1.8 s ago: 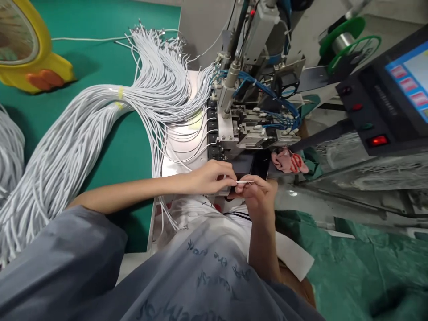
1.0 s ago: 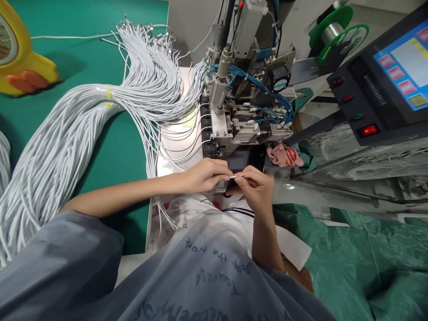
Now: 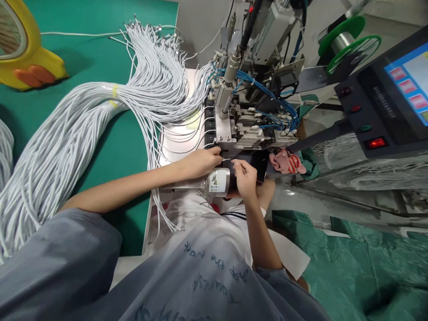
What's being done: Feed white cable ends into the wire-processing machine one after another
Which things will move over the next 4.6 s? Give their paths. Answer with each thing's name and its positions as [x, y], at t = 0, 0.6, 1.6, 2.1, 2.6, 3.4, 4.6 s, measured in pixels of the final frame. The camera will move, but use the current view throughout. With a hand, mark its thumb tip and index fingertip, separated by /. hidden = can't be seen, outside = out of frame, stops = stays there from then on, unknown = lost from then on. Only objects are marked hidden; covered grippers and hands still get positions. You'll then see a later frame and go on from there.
white cable: [225, 160] [222, 158] [209, 149] hidden hidden hidden hidden
white cable: hidden hidden hidden [156, 198] [223, 188] [227, 167] [227, 163]
left hand: [219, 162]/[215, 166] [214, 159]/[221, 159] [200, 148]/[205, 147] unknown
right hand: [236, 163]/[230, 164] [227, 154]/[227, 163] [187, 196]/[183, 196] [153, 197]/[156, 201] unknown

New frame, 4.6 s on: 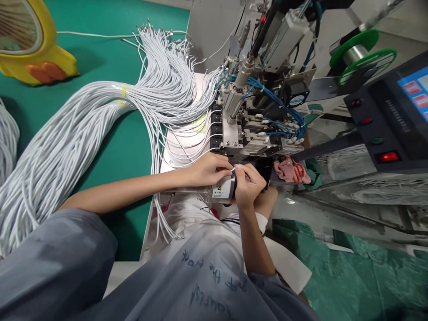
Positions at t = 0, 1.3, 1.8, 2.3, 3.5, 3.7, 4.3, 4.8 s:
white cable: [233, 169] [226, 163] [227, 164] [223, 163] hidden hidden hidden hidden
white cable: hidden hidden hidden hidden [166, 204] [219, 198] [237, 184] [239, 182]
left hand: [231, 170]/[231, 174] [217, 165]/[220, 166] [218, 164]/[225, 163] [212, 163]/[211, 167] [231, 181]/[228, 182] [242, 199]/[244, 194] [235, 184]/[240, 188] [233, 180]/[235, 183]
right hand: [239, 165]/[232, 171] [233, 161]/[234, 170] [233, 160]/[231, 167] [231, 158]/[231, 168] [172, 199]/[167, 201] unknown

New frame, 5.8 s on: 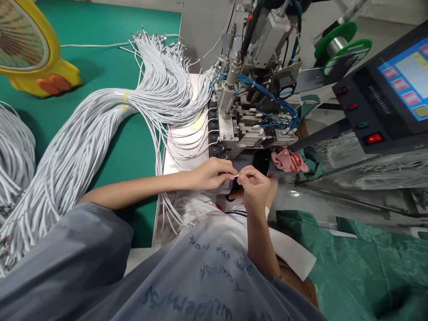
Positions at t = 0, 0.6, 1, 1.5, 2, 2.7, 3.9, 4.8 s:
white cable: [236, 176] [239, 174] [236, 173] [234, 168] [225, 155] [222, 155] hidden hidden
white cable: hidden hidden hidden hidden hidden hidden [226, 180] [237, 181]
left hand: [234, 176]/[238, 180] [233, 176]/[237, 181] [231, 174]/[233, 178] [232, 170]/[230, 174] [215, 158]/[220, 159] [207, 156]/[208, 160] [240, 187]/[239, 182] [233, 181]/[236, 187]
right hand: [239, 173]/[240, 177] [240, 173]/[238, 178] [240, 170]/[238, 178] [239, 163]/[234, 171] [231, 153]/[232, 161] [231, 150]/[231, 160] unknown

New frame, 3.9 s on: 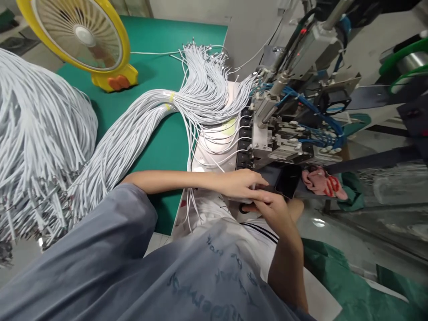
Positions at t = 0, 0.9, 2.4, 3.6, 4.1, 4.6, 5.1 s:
white cable: [254, 190] [266, 193] [253, 166] [247, 163] [241, 155] hidden hidden
white cable: hidden hidden hidden hidden [192, 197] [253, 195] [271, 192]
left hand: [269, 200]/[268, 195] [262, 192]/[264, 199] [245, 166]/[245, 168] [234, 161]/[234, 165] [232, 151]/[233, 155] [269, 202]/[271, 194] [268, 190]/[266, 196]

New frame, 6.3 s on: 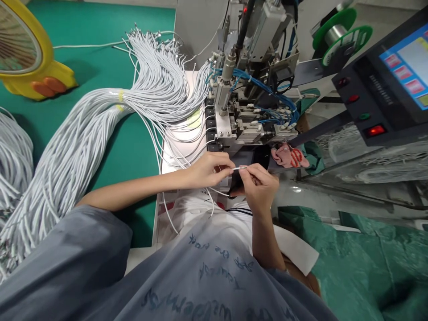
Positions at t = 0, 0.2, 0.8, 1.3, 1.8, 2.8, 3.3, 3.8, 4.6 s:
white cable: [237, 169] [235, 170] [234, 168] [231, 167] [226, 153] [224, 154] [225, 154] [224, 155] [210, 145]
left hand: [233, 170]/[235, 173] [231, 171]/[234, 175] [229, 169]/[229, 173] [223, 165]/[226, 169] [220, 154]/[217, 158] [213, 155]/[222, 154] [213, 156]/[221, 155] [214, 156]/[222, 154] [202, 145]/[205, 148]
right hand: [242, 169]/[237, 170] [238, 171]/[236, 175] [237, 167]/[235, 175] [236, 165]/[236, 175] [236, 152]/[231, 158] [228, 148]/[230, 158] [230, 151]/[229, 158] [228, 150]/[228, 156] [212, 184]/[213, 188]

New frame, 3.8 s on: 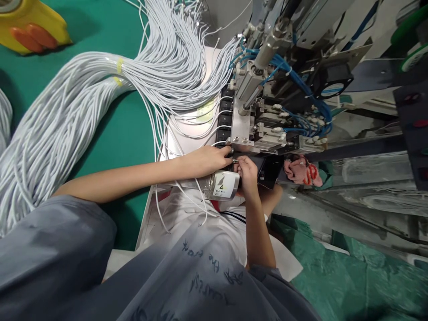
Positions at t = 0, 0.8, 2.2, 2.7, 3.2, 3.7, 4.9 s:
white cable: [233, 161] [219, 147] hidden hidden hidden hidden hidden
white cable: hidden hidden [247, 197] [245, 192] [241, 193] [241, 183] [233, 160]
left hand: [220, 161]/[230, 160] [209, 146]/[212, 149] [249, 200]/[246, 202] [246, 196]/[244, 200] [243, 196]/[234, 198] [240, 185]/[236, 188] [222, 161]/[232, 159]
right hand: [239, 157]/[237, 163] [213, 194]/[212, 197] [257, 204]/[252, 196] [249, 192]/[244, 190] [249, 192]/[241, 196] [249, 180]/[243, 189] [240, 157]/[237, 161]

